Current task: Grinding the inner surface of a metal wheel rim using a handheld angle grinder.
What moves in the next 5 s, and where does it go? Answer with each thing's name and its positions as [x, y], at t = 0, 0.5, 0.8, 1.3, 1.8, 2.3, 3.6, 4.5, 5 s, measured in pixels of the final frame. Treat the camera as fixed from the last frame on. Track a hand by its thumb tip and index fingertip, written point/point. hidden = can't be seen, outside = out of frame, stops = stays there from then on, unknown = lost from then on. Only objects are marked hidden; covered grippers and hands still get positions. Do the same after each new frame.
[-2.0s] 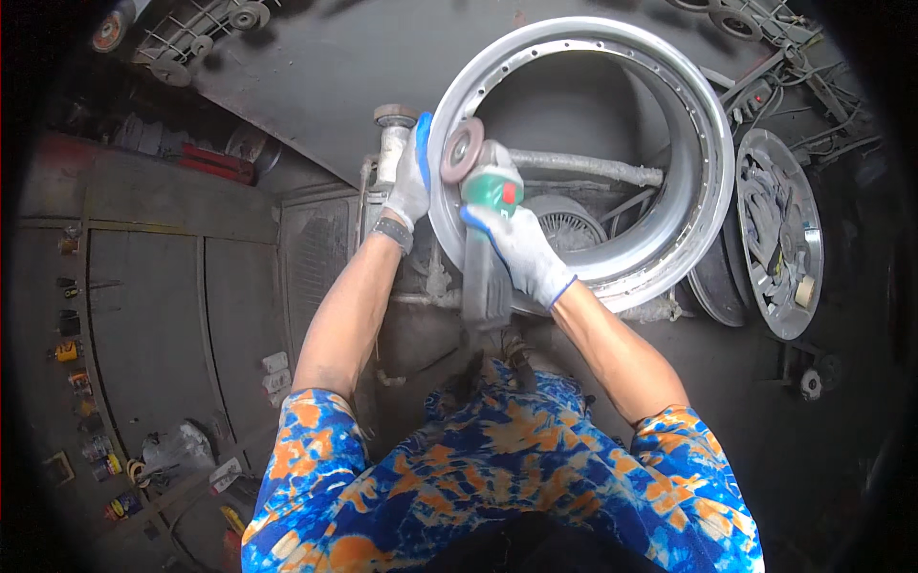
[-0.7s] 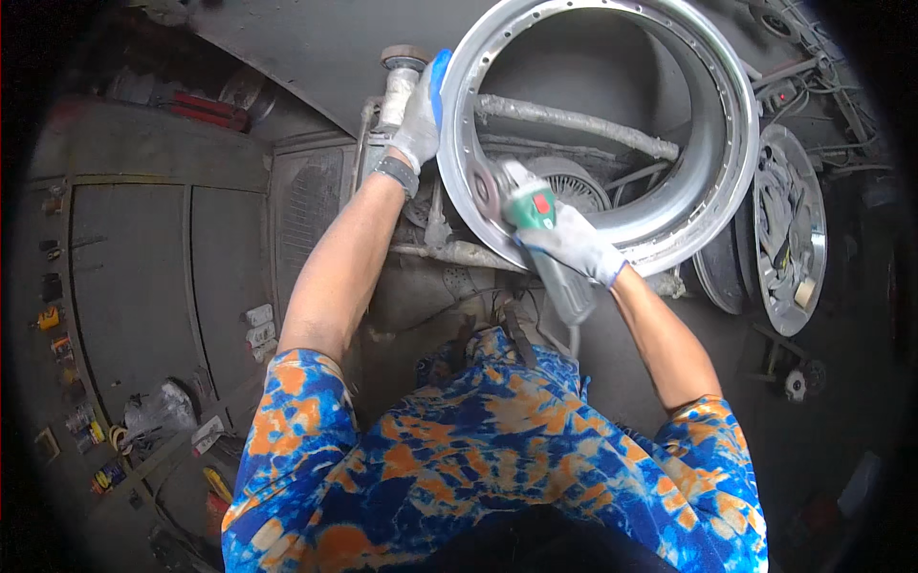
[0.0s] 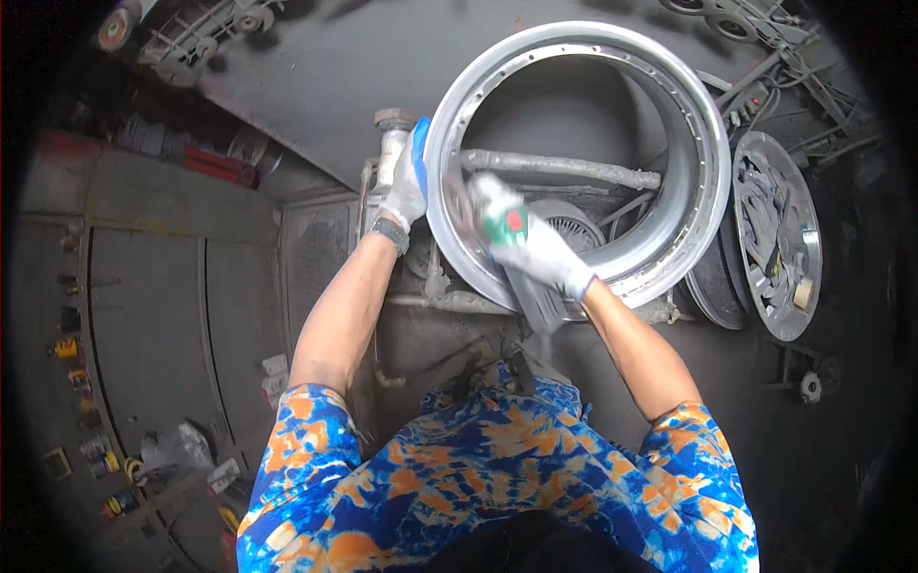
green and grey angle grinder: [514, 244] [610, 316] [625, 306] [580, 200] [519, 164] [549, 295] [518, 166] [556, 290] [637, 338]
left hand: [428, 135]/[441, 120] [500, 58]/[482, 62] [478, 84]/[459, 90] [447, 256]/[454, 254] [436, 163]/[446, 142] [424, 153]/[446, 143] [428, 157]/[445, 140] [401, 230]/[413, 217] [588, 414]/[601, 373]
right hand: [492, 250]/[494, 217] [597, 315]/[597, 299] [620, 299]/[614, 299] [578, 176]/[566, 190] [510, 137]/[502, 157] [538, 312]/[554, 289] [507, 146]/[501, 164] [534, 301]/[545, 279] [672, 346]/[638, 325]

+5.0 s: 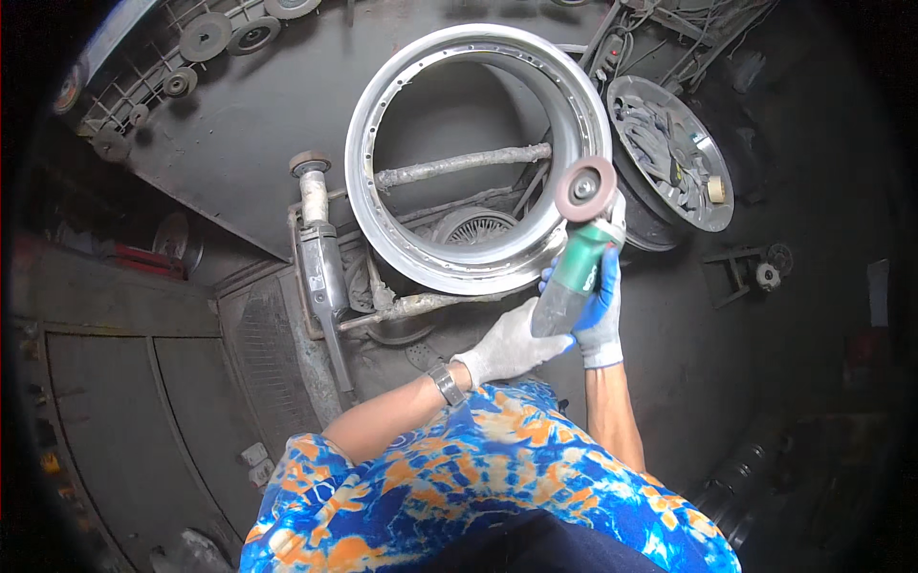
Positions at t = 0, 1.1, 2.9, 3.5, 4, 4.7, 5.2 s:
green and grey angle grinder: [578, 258] [685, 409] [657, 267] [654, 285] [657, 314] stops
left hand: [567, 342]/[561, 306] [518, 339]/[496, 327] [360, 170]/[342, 172] [401, 125]/[404, 123] [395, 96]/[402, 90] [399, 106]/[402, 103] [398, 110]/[404, 102]
right hand: [611, 250]/[574, 248] [677, 414]/[679, 388] [649, 263]/[644, 248] [651, 281]/[646, 265] [654, 307]/[650, 295] stops

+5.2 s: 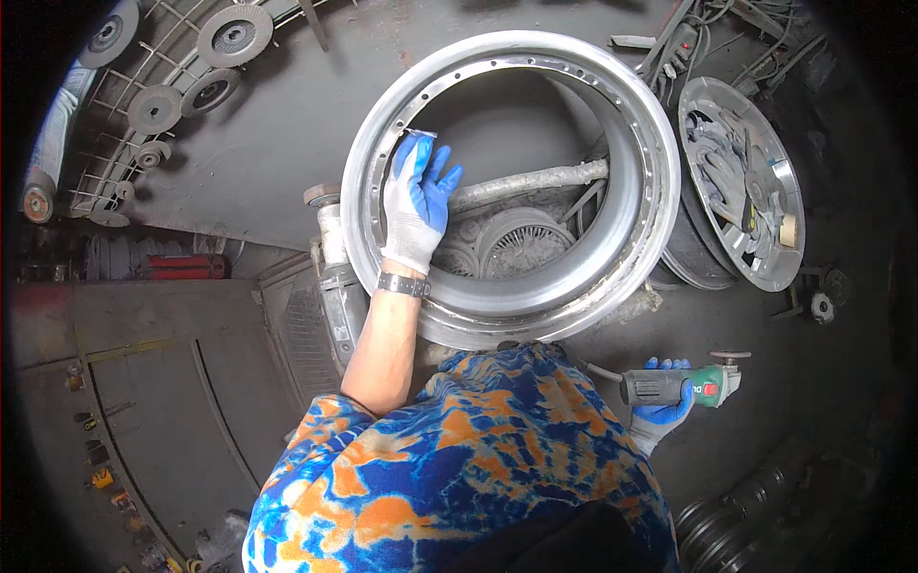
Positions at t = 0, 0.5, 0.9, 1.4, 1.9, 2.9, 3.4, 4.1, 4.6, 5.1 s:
green and grey angle grinder: [686, 385] [684, 387] [683, 388] [680, 384] [676, 391] [670, 400] [669, 405] [670, 411] [664, 411] [662, 412]
left hand: [411, 151]/[420, 135] [406, 132]/[413, 131] [412, 150]/[418, 147] [501, 231]/[497, 233] [514, 218]/[518, 194] [550, 67]/[551, 72] [553, 83]/[556, 92] [615, 111]/[612, 117] [627, 133]/[619, 138] [612, 141]/[611, 128]

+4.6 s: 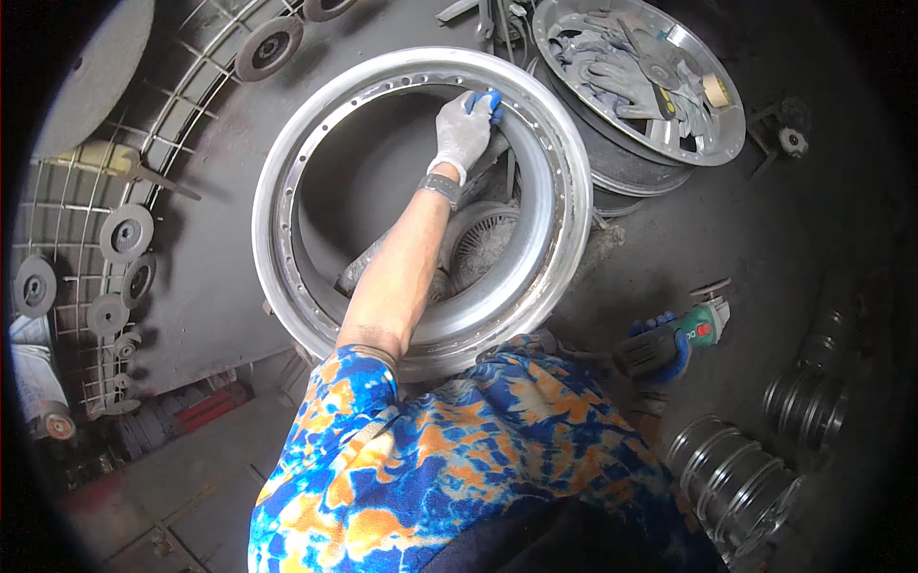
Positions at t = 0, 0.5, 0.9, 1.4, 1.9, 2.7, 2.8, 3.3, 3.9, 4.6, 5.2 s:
green and grey angle grinder: [677, 335] [678, 336] [677, 332] [686, 341] [687, 331] [689, 319] [697, 326] [726, 346] [744, 394] [833, 290] hidden
left hand: [493, 97]/[492, 106] [485, 113]/[480, 101] [488, 93]/[487, 109] [509, 187]/[505, 162] [488, 345]/[483, 325] [480, 361]/[462, 333] [477, 361]/[463, 337] [512, 383]/[505, 370] [691, 447]/[696, 398] [547, 298]/[533, 282] [464, 325]/[442, 324]
right hand: [683, 334]/[669, 312] [686, 337]/[671, 315] [686, 331]/[671, 309] [695, 340]/[680, 317] [698, 331]/[677, 314] [689, 319]/[676, 292] [699, 326]/[687, 298] [725, 350]/[722, 313] [729, 414]/[738, 363] [813, 292]/[845, 253] unknown

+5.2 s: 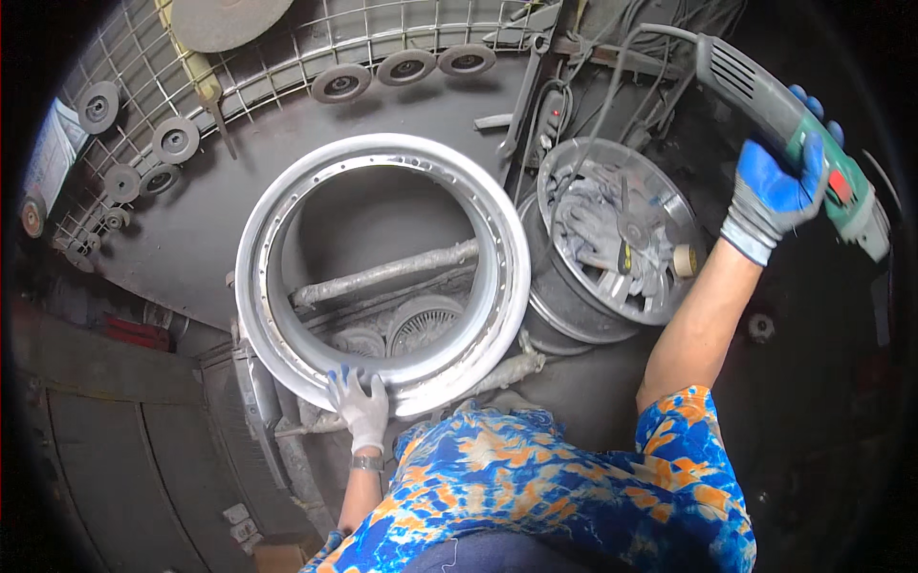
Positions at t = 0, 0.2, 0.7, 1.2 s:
green and grey angle grinder: [796, 140] [729, 88] [645, 85] [602, 88]
left hand: [375, 379]/[357, 370] [407, 380]/[388, 376] [424, 371]/[415, 375] [422, 372]/[411, 376]
right hand: [815, 142]/[835, 130] [717, 76]/[730, 62] [624, 90]/[626, 80] [592, 88]/[593, 81]

